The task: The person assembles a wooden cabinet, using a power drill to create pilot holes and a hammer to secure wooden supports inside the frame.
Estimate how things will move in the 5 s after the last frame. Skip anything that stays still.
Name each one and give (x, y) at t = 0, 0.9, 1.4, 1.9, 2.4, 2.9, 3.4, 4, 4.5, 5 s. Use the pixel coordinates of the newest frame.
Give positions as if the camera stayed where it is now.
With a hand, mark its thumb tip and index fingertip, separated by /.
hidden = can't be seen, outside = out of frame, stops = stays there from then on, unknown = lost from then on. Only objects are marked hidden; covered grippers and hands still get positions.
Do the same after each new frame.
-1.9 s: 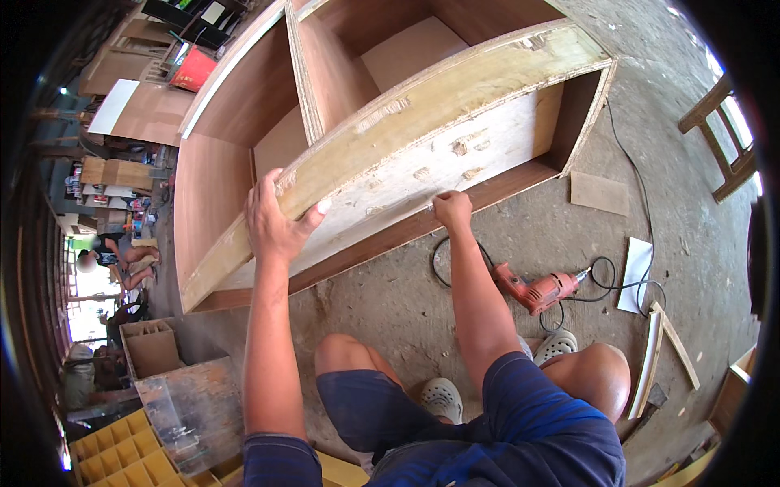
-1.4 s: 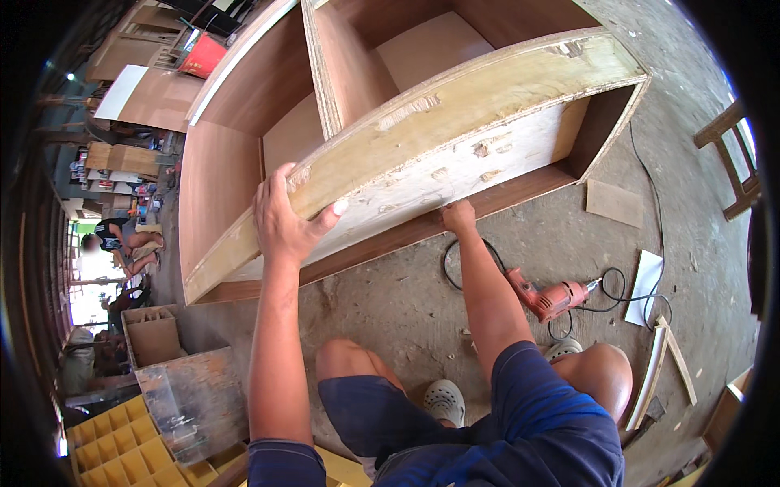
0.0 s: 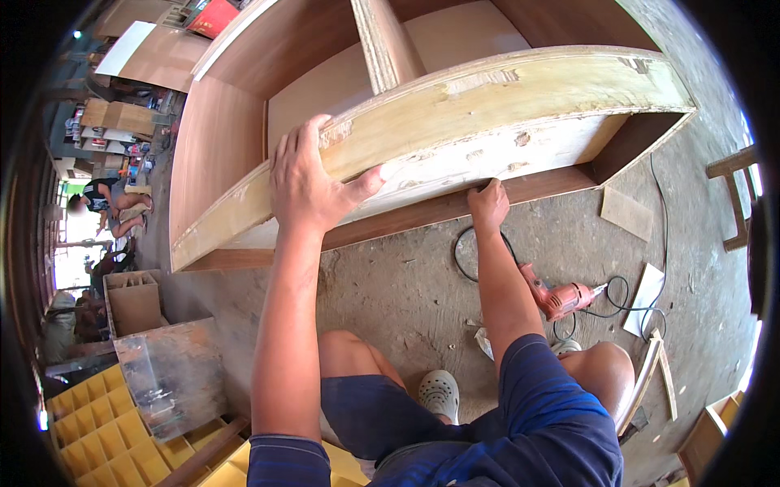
left hand: (393, 173)/(329, 120) (396, 171)/(330, 120) (398, 174)/(332, 122) (396, 170)/(330, 119) (397, 170)/(334, 117) (394, 172)/(329, 118) (393, 170)/(330, 117) (399, 169)/(333, 118) (398, 161)/(331, 112) (364, 291)/(361, 289)
right hand: (481, 189)/(490, 186) (497, 215)/(490, 214) (478, 216)/(481, 215) (475, 219)/(479, 217) (471, 225)/(467, 228) (456, 221)/(463, 218) (431, 249)/(435, 250) (413, 260)/(414, 259) (413, 259)/(413, 257) (417, 260)/(420, 253)

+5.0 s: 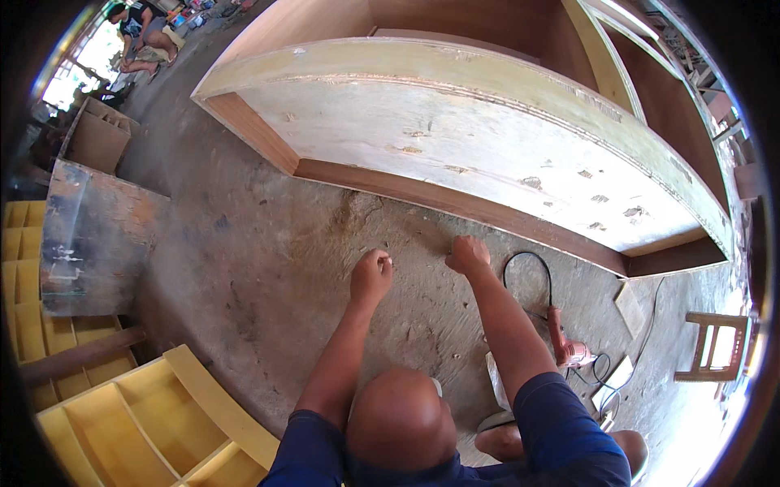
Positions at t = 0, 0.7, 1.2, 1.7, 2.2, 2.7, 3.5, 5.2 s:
handful of small dark screws: hidden (492, 293) (523, 290) hidden hidden hidden hidden hidden
left hand: (391, 258)/(386, 255) (410, 241)/(407, 238) (446, 255)/(448, 251) (508, 244)/(509, 247) (687, 377)/(692, 366) (674, 196)/(698, 163) (613, 136)/(640, 88) (580, 293)/(575, 268)
right hand: (454, 256)/(457, 252) (493, 280)/(488, 283) (529, 278)/(516, 283) (558, 278)/(535, 261) (681, 374)/(694, 338) outside (611, 429)/(608, 430) outside

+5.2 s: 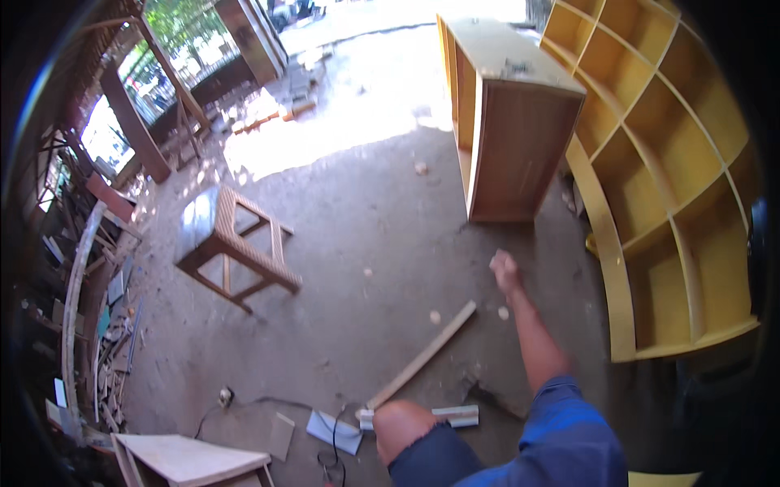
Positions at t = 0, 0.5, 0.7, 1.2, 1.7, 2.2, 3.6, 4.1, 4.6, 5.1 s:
hatchet-style hammer: (490, 401) (468, 394) (476, 380) (331, 475) hidden outside outside outside outside outside
right hand: (492, 259)/(493, 250) (476, 395)/(488, 385) (485, 381)/(499, 374) (352, 448)/(356, 433) outside outside outside (228, 478)/(240, 484) (230, 486)/outside outside

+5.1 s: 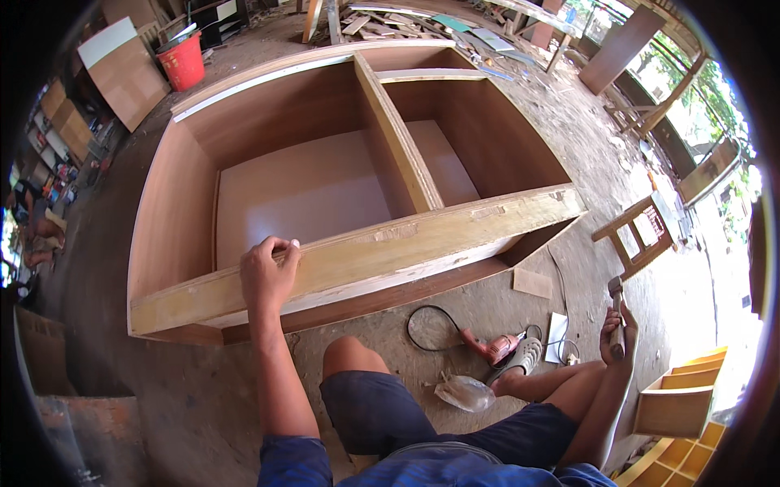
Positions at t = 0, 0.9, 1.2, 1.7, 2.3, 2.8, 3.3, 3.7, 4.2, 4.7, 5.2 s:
hatchet-style hammer: (617, 309) (621, 313) (619, 313) (617, 313) (656, 364) (627, 393) (602, 413) (585, 425) (578, 412) (584, 406) (584, 406)
left hand: (297, 244)/(287, 250) (294, 244)/(285, 250) (296, 243)/(286, 248) (297, 244)/(286, 248) (289, 240)/(279, 247) (290, 241)/(280, 247) (292, 240)/(282, 248) (279, 236)/(269, 243) (243, 231)/(237, 241) (444, 216)/(437, 181) (458, 219)/(446, 178)
right hand: (625, 301)/(615, 308) (628, 308)/(618, 313) (626, 306)/(615, 313) (621, 305)/(613, 312) (653, 363)/(645, 361) (560, 454)/(558, 445) (552, 457)/(555, 449) (565, 440)/(572, 432) (560, 433)/(564, 427) (504, 359)/(499, 334) (497, 356)/(500, 340)

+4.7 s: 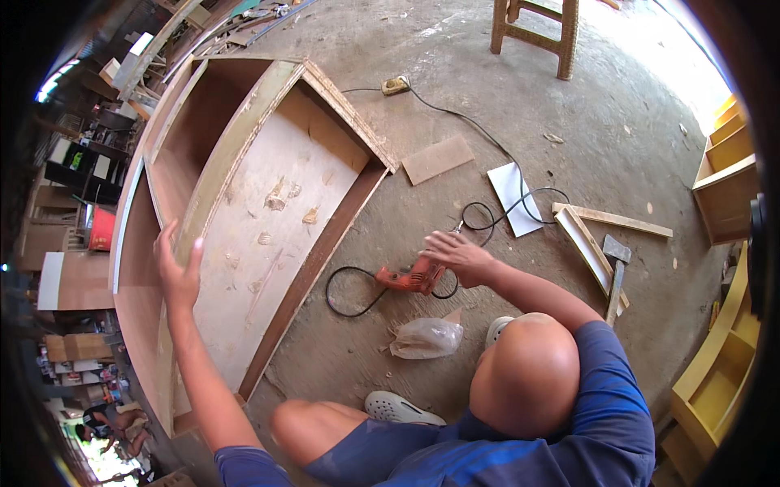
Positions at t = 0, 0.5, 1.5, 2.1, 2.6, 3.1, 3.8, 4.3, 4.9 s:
wooden cabinet: (232, 225) (232, 225) (232, 225) (232, 225) (211, 234) (210, 237) (202, 241) (194, 257) (210, 291)
red corded power drill: (423, 274) (438, 265) (578, 180) stops
left hand: (194, 243)/(172, 224) (209, 228)/(182, 209) (206, 220)/(183, 206) (234, 208)/(197, 200) (216, 286)/(183, 268) (218, 294)/(188, 280) (228, 310)/(195, 295) (276, 380)/(240, 357) (98, 211)/(117, 202)
right hand: (460, 269)/(427, 249) (453, 269)/(441, 251) (527, 219)/(527, 204) (228, 180)/(234, 149) (178, 229)/(189, 191) (186, 203)/(190, 178) (182, 203)/(185, 187) (169, 251)/(174, 225) (180, 299)/(178, 278)

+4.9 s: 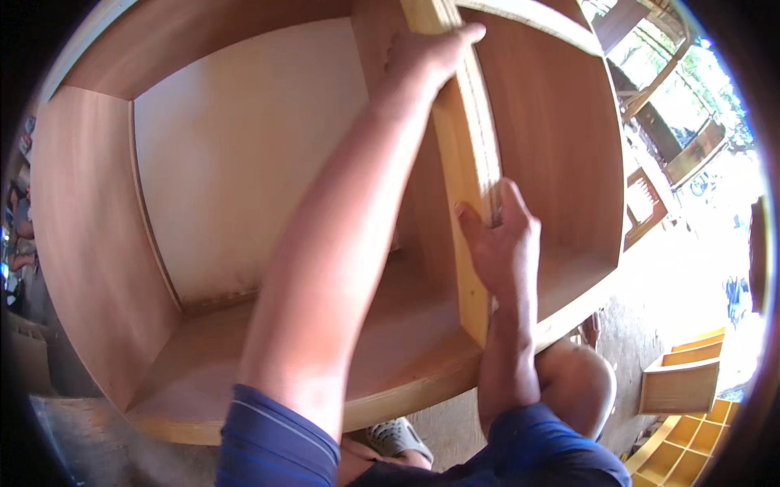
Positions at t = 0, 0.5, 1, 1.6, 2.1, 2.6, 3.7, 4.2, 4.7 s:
wooden cabinet: (341, 201) (395, 195) (399, 188) (429, 179) (409, 192) (424, 210) (446, 238) stops
red corded power drill: (591, 329) (591, 329) (591, 329) (591, 329) (591, 329) (591, 329) (591, 329) (588, 323) (624, 318)
left hand: (481, 49)/(434, 51) (466, 62)/(411, 56) (457, 194)/(417, 178) (455, 343)/(425, 310) (529, 326)/(512, 309) (533, 320)/(525, 314) (510, 318)/(491, 307) (522, 325)/(511, 311) (549, 323)/(527, 310)
right hand: (470, 202)/(490, 189) (448, 267)/(472, 238) (651, 257)/(664, 242) (567, 299)/(566, 298) (545, 254)/(540, 259) (548, 255)/(547, 254) (572, 341)/(589, 329) (574, 337)/(581, 327) (630, 334)/(630, 319)

